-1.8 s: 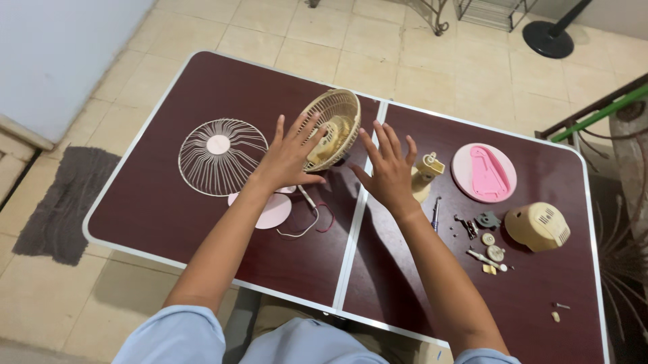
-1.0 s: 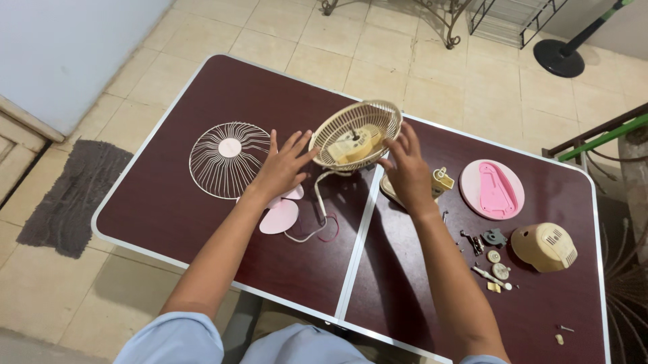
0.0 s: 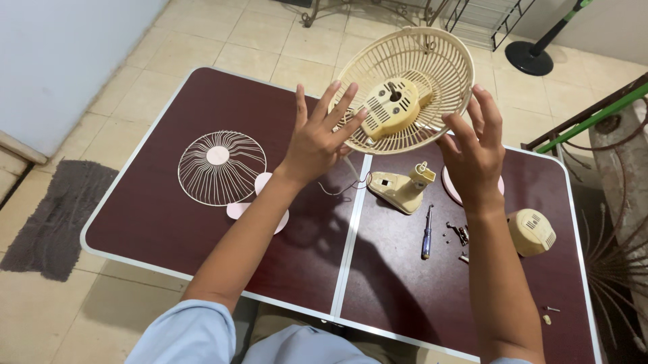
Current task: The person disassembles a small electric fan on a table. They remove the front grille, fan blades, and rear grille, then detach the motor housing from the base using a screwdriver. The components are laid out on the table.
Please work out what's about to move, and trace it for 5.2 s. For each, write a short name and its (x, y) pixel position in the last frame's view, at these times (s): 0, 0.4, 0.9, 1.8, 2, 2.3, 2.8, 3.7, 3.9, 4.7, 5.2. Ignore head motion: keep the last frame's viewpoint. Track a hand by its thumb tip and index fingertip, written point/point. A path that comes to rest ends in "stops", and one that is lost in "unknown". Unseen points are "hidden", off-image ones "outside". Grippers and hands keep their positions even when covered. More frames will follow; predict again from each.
beige rear fan grille with motor: (402, 92) (398, 89) (402, 85) (401, 91) (402, 92) (403, 95) (405, 97) (381, 127) (383, 127) (419, 122) (392, 119)
left hand: (351, 146)/(365, 111) (351, 149)/(362, 119) (367, 147)/(366, 118) (345, 133)/(358, 119) (348, 127)/(354, 102) (350, 131)/(327, 74) (360, 143)/(337, 82) (369, 132)/(349, 112) (373, 137)/(355, 111) (366, 167)/(375, 152) (360, 164)/(371, 160)
right hand: (432, 125)/(447, 111) (422, 132)/(443, 101) (415, 141)/(417, 116) (408, 167)/(488, 89) (406, 169)/(492, 96) (409, 160)/(493, 99) (431, 142)/(491, 91) (424, 135)/(419, 125) (422, 137)/(409, 133) (428, 141)/(456, 95) (417, 139)/(424, 106)

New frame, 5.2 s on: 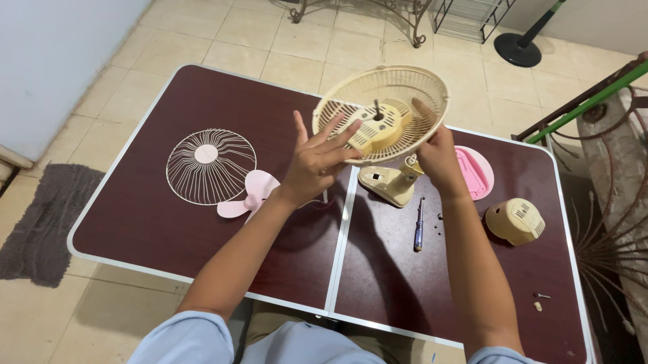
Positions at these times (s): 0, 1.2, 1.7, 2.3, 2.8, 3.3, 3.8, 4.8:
beige rear fan grille with motor: (381, 115) (316, 132) (308, 134) stops
left hand: (349, 162)/(360, 158) (311, 166)/(318, 163) (305, 175)/(319, 163) (333, 179)/(326, 149) (357, 188)/(363, 163) (379, 205)/(385, 170) (376, 212)/(378, 183) (375, 207)/(378, 181)
right hand: (406, 134)/(412, 101) (343, 144)/(351, 121) (334, 151)/(352, 121) (338, 167)/(348, 136) (393, 167)/(410, 143) (412, 181)/(418, 157) (408, 192)/(427, 162) (395, 208)/(413, 187)

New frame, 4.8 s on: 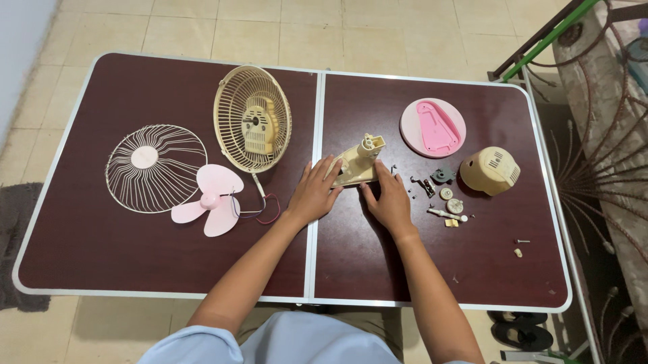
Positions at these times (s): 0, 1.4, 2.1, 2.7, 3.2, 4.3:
right hand: (362, 186)/(378, 160) (378, 183)/(382, 165) (371, 187)/(378, 165) (371, 184)/(381, 163) (380, 181)/(385, 162) (387, 180)/(391, 164)

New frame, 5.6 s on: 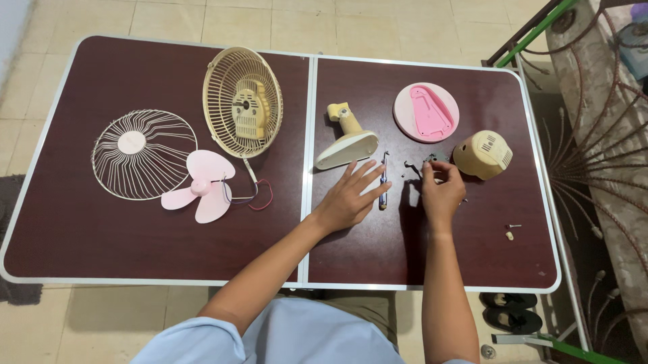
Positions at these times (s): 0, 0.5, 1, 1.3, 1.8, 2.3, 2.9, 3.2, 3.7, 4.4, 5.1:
small metal switch piece: (426, 169) (396, 174) (350, 174) (339, 173) (334, 167) (337, 165) (340, 161) (341, 158) (339, 157) (339, 157) (336, 147)
left hand: (372, 199)/(391, 184) (375, 189)/(377, 166) (346, 187)/(318, 163) (331, 179)/(314, 151) (332, 173)/(324, 157) (334, 170)/(330, 153) (334, 162)/(331, 150) (335, 160)/(331, 150) (333, 161)/(329, 150) (332, 160)/(329, 147) (332, 150)/(326, 144)
right hand: (427, 165)/(433, 166) (402, 171)/(402, 162) (359, 174)/(358, 167) (349, 172)/(347, 166) (341, 165)/(339, 160) (345, 162)/(344, 156) (347, 160)/(346, 154) (348, 157)/(348, 152) (348, 158)/(346, 151) (348, 156)/(347, 152) (346, 153)/(345, 143)

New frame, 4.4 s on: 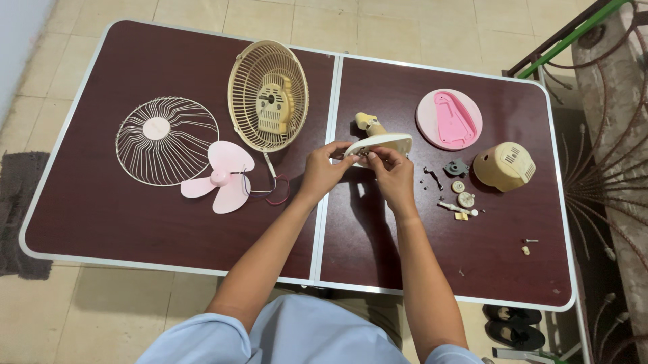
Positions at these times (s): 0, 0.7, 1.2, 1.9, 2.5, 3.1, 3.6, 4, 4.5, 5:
blue-handled screwdriver: (416, 179) (416, 179) (416, 179) (416, 179) (416, 179) (416, 179) (410, 184) (453, 169) (423, 174) (414, 170)
small metal switch piece: (362, 155) (362, 144) (359, 140) (359, 137) (357, 136) (360, 134) (361, 132) (361, 132) (365, 133) (366, 135)
left hand: (356, 158)/(353, 145) (356, 147)/(350, 141) (350, 141)/(349, 136) (351, 140)/(349, 128) (358, 143)/(359, 138) (357, 138)/(356, 135) (358, 136)/(358, 133) (358, 136)/(356, 133) (362, 137)/(360, 133) (363, 140)/(360, 134)
right hand: (371, 155)/(370, 150) (371, 151)/(371, 142) (367, 147)/(363, 139) (368, 143)/(365, 134) (365, 143)/(362, 132) (406, 171)/(415, 163) (401, 194)/(410, 185) (444, 170)/(447, 163) (401, 165)/(406, 157) (397, 157)/(402, 149)

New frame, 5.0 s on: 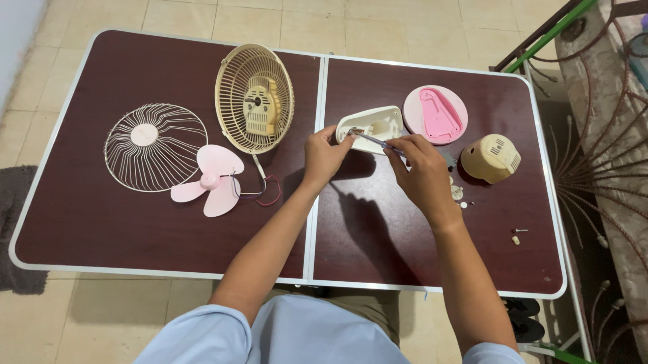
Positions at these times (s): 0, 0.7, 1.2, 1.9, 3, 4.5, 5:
beige fan stand base: (370, 128) (369, 130) (370, 129) (368, 128) (367, 130) (362, 134) (356, 136)
right hand: (386, 150)/(390, 142) (385, 152)/(384, 144) (383, 155)/(388, 142) (385, 154)/(392, 147) (381, 160)/(393, 156) (384, 163)/(395, 155) (385, 163)/(394, 156)

